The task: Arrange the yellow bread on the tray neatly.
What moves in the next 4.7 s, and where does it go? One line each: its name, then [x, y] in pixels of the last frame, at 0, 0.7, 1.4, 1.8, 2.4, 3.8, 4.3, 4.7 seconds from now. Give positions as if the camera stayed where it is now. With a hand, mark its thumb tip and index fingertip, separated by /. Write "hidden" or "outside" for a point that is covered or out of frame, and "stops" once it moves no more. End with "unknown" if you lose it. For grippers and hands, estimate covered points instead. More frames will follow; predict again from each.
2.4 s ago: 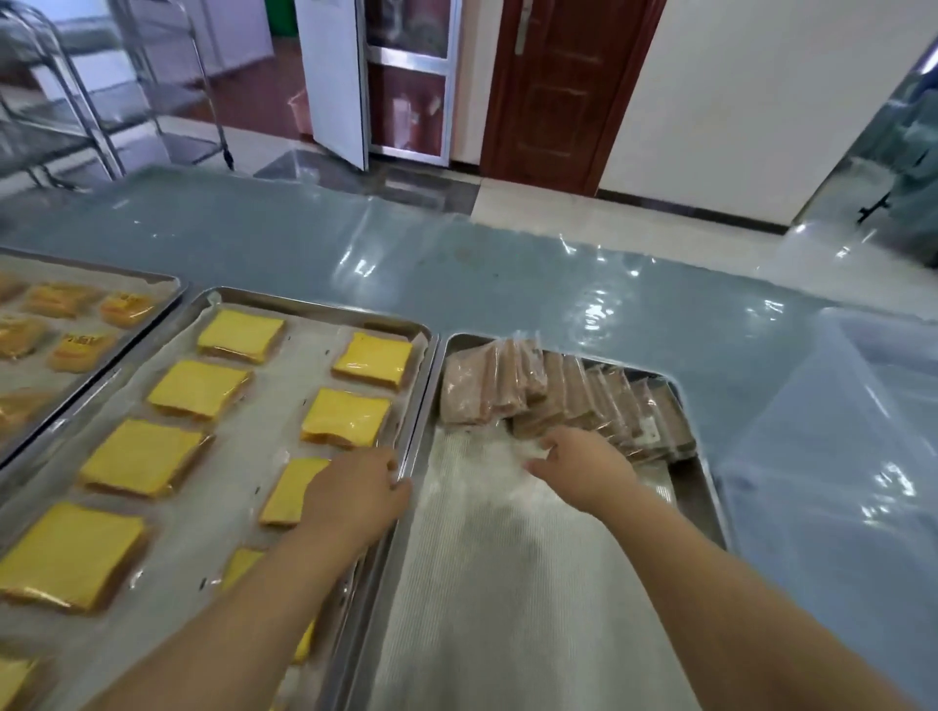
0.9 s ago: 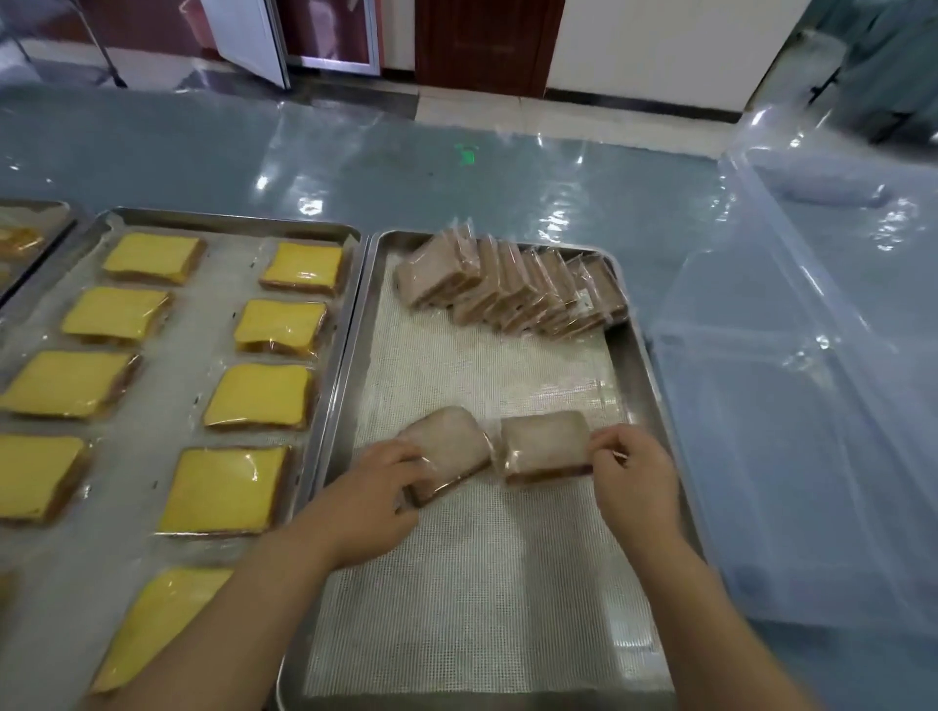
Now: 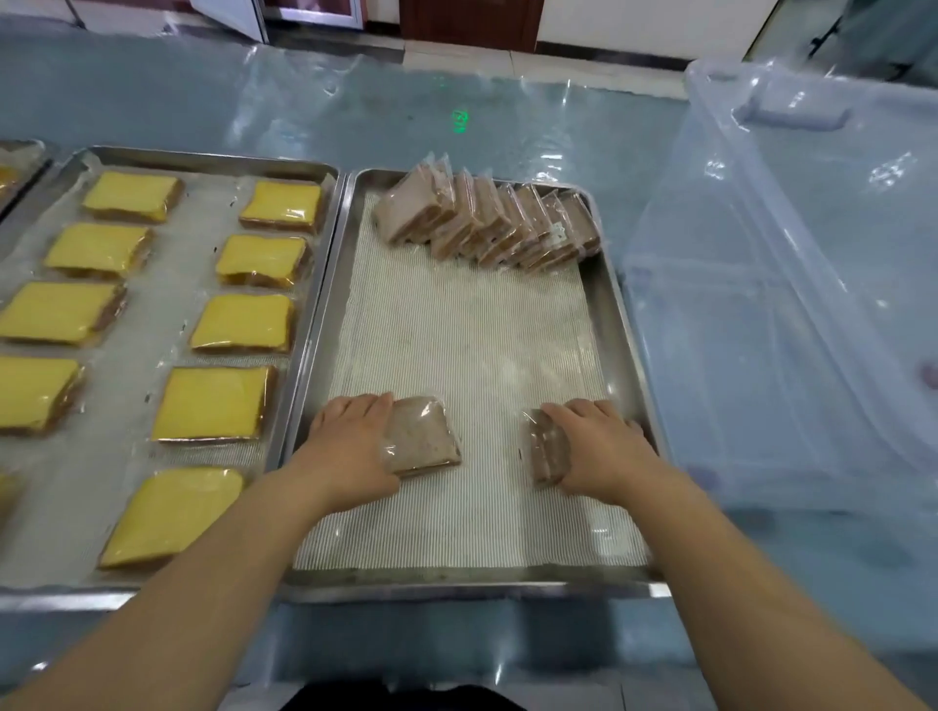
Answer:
wrapped brown bread slice: [410, 437] [394, 510] stops
wrapped brown bread slice: [569, 446] [582, 522] [591, 505] stops
wrapped brown bread slice: [406, 204] [406, 204] [406, 204] [406, 204] [412, 206] [429, 399] [428, 390] [400, 409]
wrapped brown bread slice: [438, 201] [438, 201] [438, 201] [438, 201] [441, 196] [548, 385] [545, 372] [558, 406]
left hand: [403, 474]/[392, 382] [374, 555]/[391, 446] [401, 344]/[397, 321] [399, 227]/[400, 211] [411, 196]/[404, 171] [443, 377]/[442, 349] [442, 415]/[430, 345] [407, 439]/[416, 368]
right hand: [555, 481]/[542, 398] [586, 550]/[557, 458] [499, 318]/[510, 289] [469, 190]/[478, 193] [442, 187]/[447, 190] [580, 355]/[563, 345] [532, 412]/[551, 345] [575, 442]/[553, 361]

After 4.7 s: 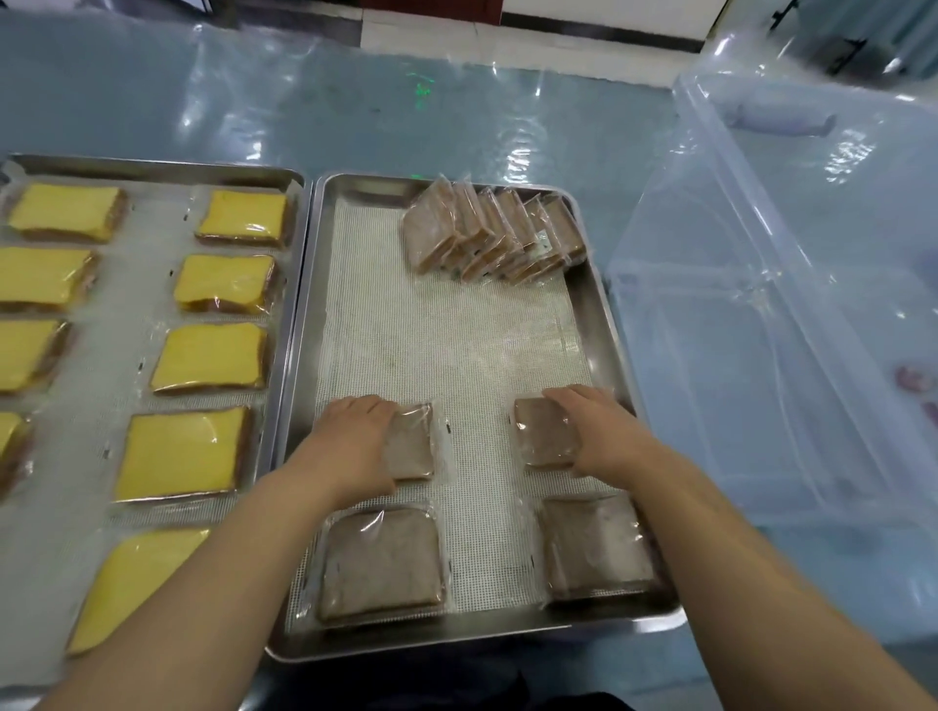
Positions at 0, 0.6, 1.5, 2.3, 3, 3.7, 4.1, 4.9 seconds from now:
wrapped brown bread slice: [390, 444] [391, 455] hidden [386, 466] stops
wrapped brown bread slice: [554, 431] [562, 447] hidden [576, 465] stops
wrapped brown bread slice: [428, 227] [428, 227] [432, 221] [420, 285] [421, 345] [400, 366] [394, 376] [391, 394]
wrapped brown bread slice: [467, 226] [467, 226] [466, 218] [474, 313] [545, 327] [545, 360] [549, 373] [557, 382]
left hand: [400, 479]/[404, 399] [416, 461]/[409, 393] [453, 259]/[441, 220] [402, 312]/[405, 311] [450, 365]/[405, 321] [399, 390]/[400, 319] [398, 397]/[403, 331] [477, 229]/[462, 258]
right hand: [572, 469]/[547, 383] [571, 459]/[546, 395] [471, 221]/[480, 225] [511, 295]/[502, 294] [568, 333]/[548, 317] [541, 388]/[523, 324] [545, 397]/[523, 331] [522, 225]/[531, 239]

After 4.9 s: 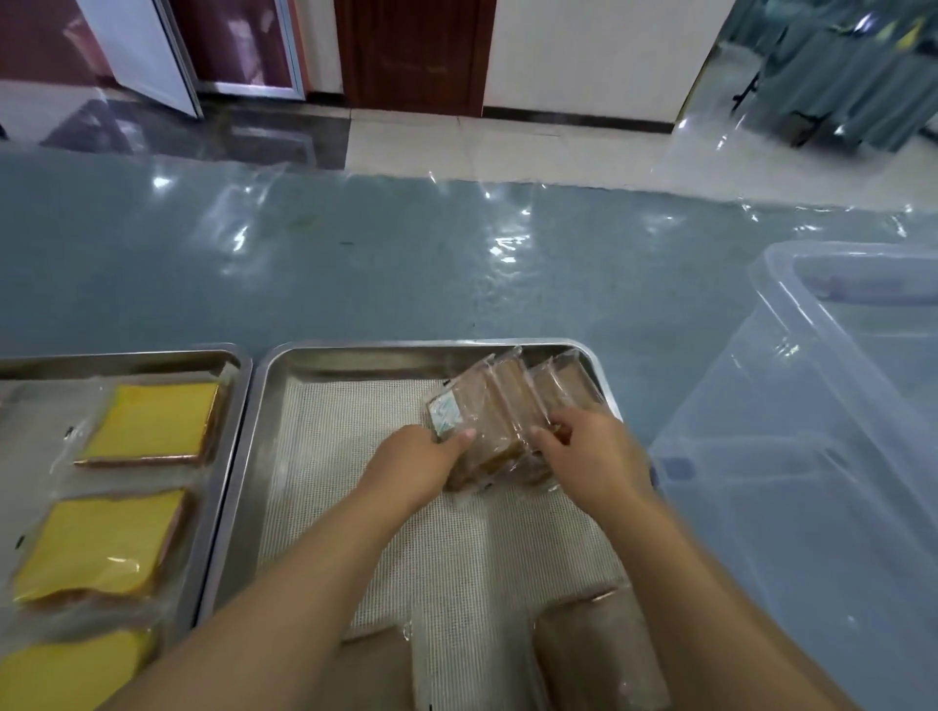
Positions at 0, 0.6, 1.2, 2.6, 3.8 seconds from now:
wrapped brown bread slice: [472, 421] [404, 415] [392, 555] [344, 543] [350, 542]
wrapped brown bread slice: [519, 410] [506, 437] [510, 483] [373, 410] [346, 416]
wrapped brown bread slice: [551, 396] [551, 396] [551, 396] [551, 396] [535, 428]
left hand: [473, 427]/[454, 466] [396, 438]/[365, 402] [363, 616]/[384, 502] [236, 550]/[226, 490] [395, 484]/[388, 441]
right hand: [534, 421]/[547, 433] [545, 432]/[538, 423] [549, 488]/[544, 476] [407, 436]/[406, 416] [554, 438]/[554, 418]

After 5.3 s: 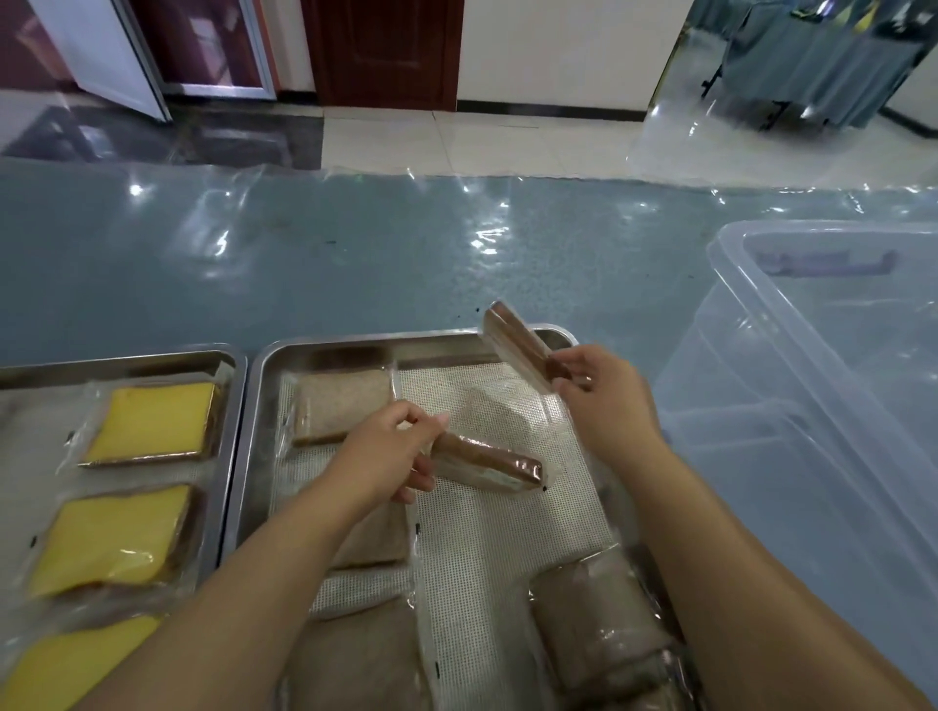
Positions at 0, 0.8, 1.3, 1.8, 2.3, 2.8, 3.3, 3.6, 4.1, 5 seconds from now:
wrapped brown bread slice: [363, 525] [363, 525] [363, 525] [363, 525] [363, 525] [363, 525] [349, 522] [347, 519] [334, 482] [333, 489]
wrapped brown bread slice: [484, 462] [529, 470] [538, 501] [538, 501] [538, 501] [538, 501] [541, 499] [544, 494] [538, 458] [543, 460]
wrapped brown bread slice: [520, 346] [514, 400] [510, 400] [505, 394] [513, 378] stops
left hand: [444, 410]/[443, 432] [478, 496]/[473, 482] [410, 446]/[410, 418] [376, 441]/[366, 373] [375, 436]/[361, 363] [369, 430]/[355, 362] [403, 497]/[359, 443] [427, 520]/[358, 459] [391, 489]/[345, 444] [397, 593]/[342, 530]
right hand: [561, 380]/[547, 359] [562, 468]/[569, 438] [513, 431]/[543, 386] [477, 424]/[500, 384] [476, 397]/[510, 377] [471, 400]/[514, 364] [495, 483]/[539, 430] [497, 508]/[546, 447] [500, 466]/[543, 423] [522, 554]/[557, 490]

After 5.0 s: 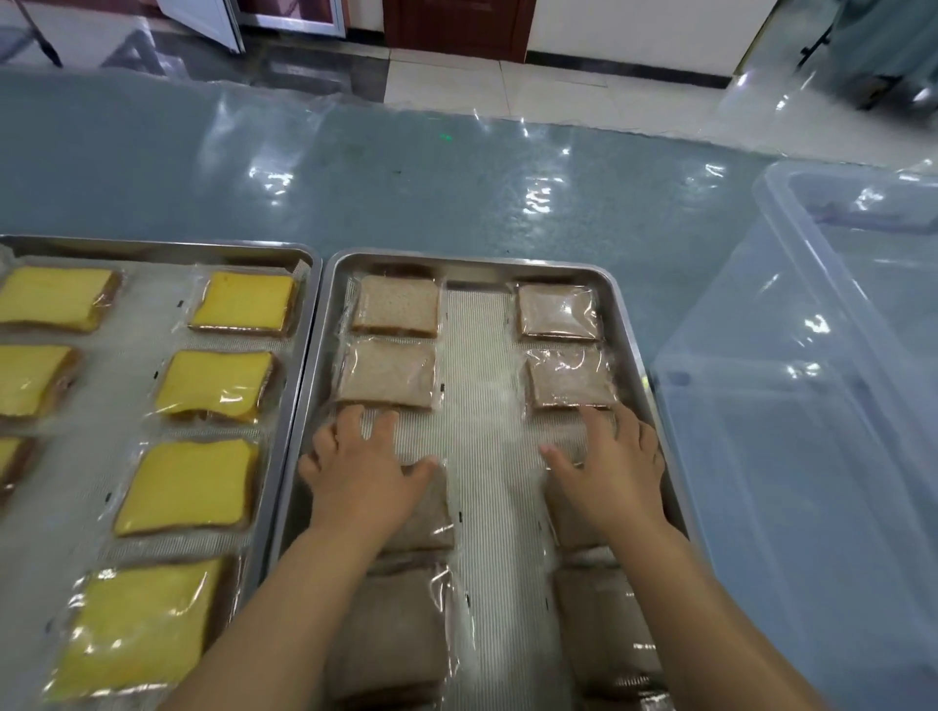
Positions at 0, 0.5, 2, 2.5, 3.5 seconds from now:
wrapped brown bread slice: hidden outside outside outside [371, 704]
wrapped brown bread slice: hidden outside outside outside [621, 687]
wrapped brown bread slice: [390, 630] [390, 630] [385, 597] [372, 565] [369, 620]
wrapped brown bread slice: [608, 625] [608, 625] [605, 599] [602, 572] [622, 617]
wrapped brown bread slice: [399, 509] [388, 497] [380, 464] stops
wrapped brown bread slice: [589, 506] [589, 492] [592, 472] stops
left hand: [436, 448]/[394, 399] [462, 510]/[393, 451] [471, 623]/[394, 547] [453, 589]/[376, 506] outside/[399, 674]
right hand: [541, 440]/[580, 397] [543, 498]/[586, 453] [544, 615]/[605, 542] [549, 590]/[604, 516] outside/[619, 682]

